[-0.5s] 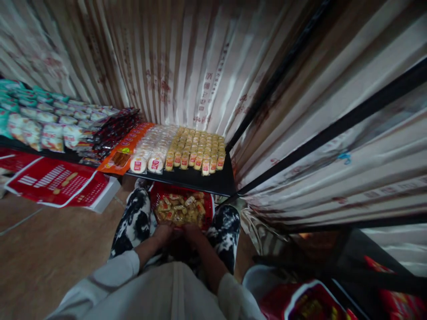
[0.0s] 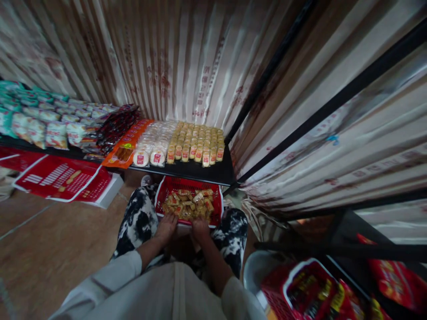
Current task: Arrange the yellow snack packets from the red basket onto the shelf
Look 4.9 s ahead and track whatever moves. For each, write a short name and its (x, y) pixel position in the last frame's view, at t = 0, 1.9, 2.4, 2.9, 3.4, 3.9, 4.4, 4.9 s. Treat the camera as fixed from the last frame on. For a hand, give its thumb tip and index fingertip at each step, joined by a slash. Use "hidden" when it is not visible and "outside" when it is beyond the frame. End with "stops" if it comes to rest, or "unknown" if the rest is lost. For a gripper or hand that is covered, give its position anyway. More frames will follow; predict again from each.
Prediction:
yellow snack packet: hidden hidden hidden (202, 196) (207, 198) (217, 182) (213, 174) (200, 161)
left hand: (173, 227)/(178, 216) (186, 224)/(183, 226) (190, 221)/(192, 223) (189, 217)/(192, 216) (200, 198)/(200, 194) (215, 185)/(212, 184) (208, 181)/(208, 177) (198, 167)/(197, 165)
right hand: (194, 225)/(190, 223) (199, 220)/(195, 215) (202, 208)/(202, 206) (203, 202)/(202, 202) (210, 188)/(208, 192) (216, 184)/(216, 182) (214, 178)/(215, 170) (204, 167)/(205, 161)

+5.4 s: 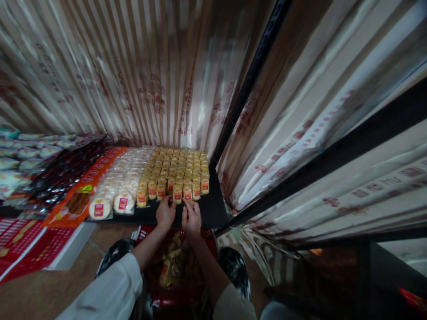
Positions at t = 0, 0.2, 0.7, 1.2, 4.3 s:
left hand: (174, 201)/(172, 196) (174, 201)/(173, 197) (175, 201)/(173, 196) (176, 200)/(173, 196) (170, 254)/(170, 252)
right hand: (186, 208)/(183, 197) (189, 206)/(185, 197) (190, 202)/(187, 195) (190, 203)/(187, 195) (176, 243)/(178, 238)

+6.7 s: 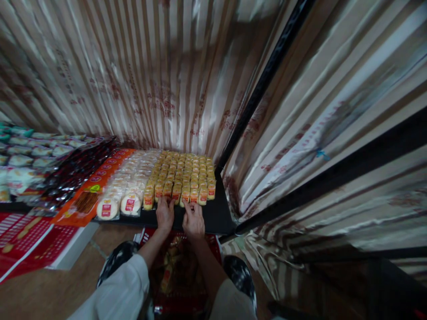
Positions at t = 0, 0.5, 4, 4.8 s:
left hand: (172, 199)/(172, 201) (173, 200)/(173, 198) (169, 279)/(174, 253) (190, 252)/(188, 244)
right hand: (189, 214)/(183, 199) (189, 213)/(184, 199) (187, 269)/(182, 277) (204, 249)/(200, 240)

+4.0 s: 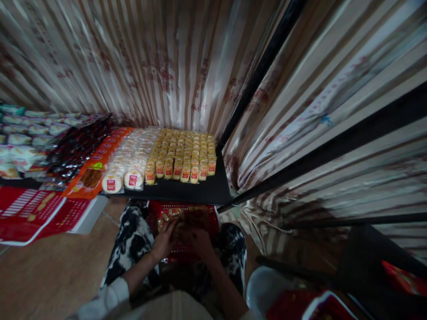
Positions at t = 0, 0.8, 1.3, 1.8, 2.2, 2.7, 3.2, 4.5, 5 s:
yellow snack packet: hidden (192, 212) (202, 201) (218, 157) (225, 143) (221, 140) hidden (217, 143) (217, 143)
left hand: (173, 240)/(177, 221) (190, 219)/(189, 213) (197, 202)/(199, 197) (216, 154)/(217, 150) (225, 140)/(228, 136) (222, 140)/(224, 139) (220, 141)/(220, 142) (190, 250)/(197, 247) (186, 243)/(190, 241)
right hand: (189, 233)/(185, 239) (203, 217)/(200, 210) (208, 206)/(205, 195) (222, 163)/(223, 158) (225, 153)/(230, 145) (222, 153)/(218, 152) (223, 157)/(216, 154) unknown

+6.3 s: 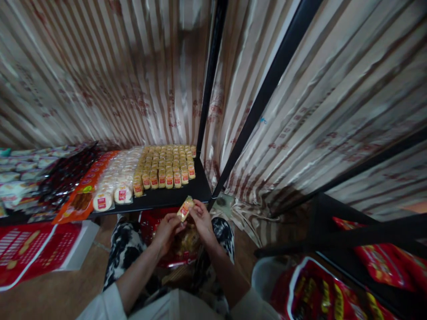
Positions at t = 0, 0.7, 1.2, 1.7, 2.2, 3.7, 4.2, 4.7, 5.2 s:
yellow snack packet: (185, 208) (190, 176) (198, 152) (198, 152) hidden (194, 155) stops
left hand: (181, 217)/(179, 217) (192, 177)/(190, 174) (196, 151)/(197, 147) stops
right hand: (190, 207)/(192, 201) (194, 177)/(196, 170) (202, 163)/(206, 157) (199, 162)/(199, 160) (201, 165)/(198, 164) (184, 232)/(181, 233) (186, 236)/(182, 238) (187, 226)/(183, 221) (184, 217)/(182, 216)

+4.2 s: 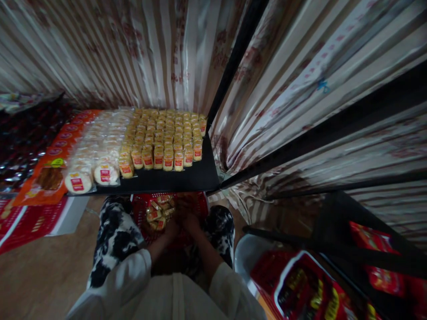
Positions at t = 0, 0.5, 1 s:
right hand: (183, 219)/(178, 220) (186, 211)/(181, 205) (184, 208)/(182, 204)

